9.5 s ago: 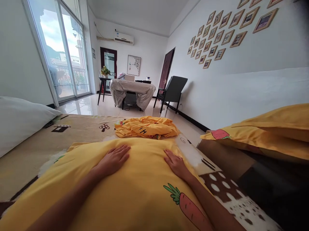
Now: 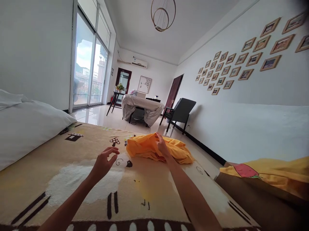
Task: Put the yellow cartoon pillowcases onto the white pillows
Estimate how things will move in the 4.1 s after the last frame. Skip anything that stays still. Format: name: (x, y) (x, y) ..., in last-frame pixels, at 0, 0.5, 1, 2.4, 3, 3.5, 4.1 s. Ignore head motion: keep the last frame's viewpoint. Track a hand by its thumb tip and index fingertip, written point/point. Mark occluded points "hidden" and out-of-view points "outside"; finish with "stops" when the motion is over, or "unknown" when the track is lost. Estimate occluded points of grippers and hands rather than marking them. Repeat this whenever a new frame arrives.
yellow cartoon pillowcase: (154, 149) (166, 143) (151, 179) (132, 174) (143, 181) (143, 183) (148, 181)
left hand: (118, 154)/(119, 155) (129, 161)/(132, 155) (126, 163)/(128, 160) (111, 157)/(111, 159) (130, 186)/(117, 200) (130, 184)/(114, 199) (127, 196)/(126, 196)
right hand: (157, 142)/(155, 131) (161, 118)/(163, 102) (112, 184)/(110, 156) (159, 178)/(157, 155) (154, 170)/(149, 173) (152, 178)/(145, 174) (169, 158)/(165, 155)

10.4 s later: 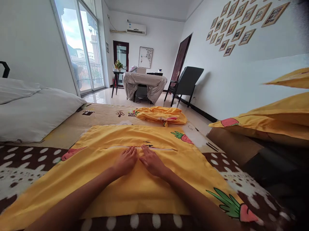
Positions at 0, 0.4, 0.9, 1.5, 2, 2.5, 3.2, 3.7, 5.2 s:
left hand: (136, 159)/(137, 151) (116, 165)/(117, 153) (93, 166)/(98, 155) (133, 165)/(133, 154) (119, 200)/(126, 188) (123, 215)/(130, 215) (109, 146)/(110, 138) (121, 137)/(122, 133) (118, 132)/(115, 132)
right hand: (140, 160)/(140, 148) (156, 163)/(155, 153) (181, 163)/(180, 157) (155, 162)/(153, 153) (171, 185)/(165, 173) (158, 210)/(159, 213) (163, 160)/(160, 152) (158, 138)/(157, 137) (158, 135)/(158, 133)

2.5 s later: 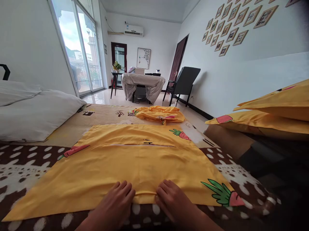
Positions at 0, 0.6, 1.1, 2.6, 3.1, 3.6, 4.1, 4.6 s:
left hand: (126, 203)/(133, 204) (110, 144)/(111, 136) (122, 135)/(123, 131) (118, 131)/(116, 131) (133, 132)/(133, 130) (126, 130)/(124, 127) (108, 129)/(106, 124) (127, 133)/(128, 131)
right hand: (159, 198)/(159, 201) (163, 156)/(159, 148) (157, 135)/(156, 135) (158, 132)/(157, 131) (147, 131)/(144, 130) (151, 131)/(151, 128) (170, 129)/(171, 128) (156, 132)/(155, 130)

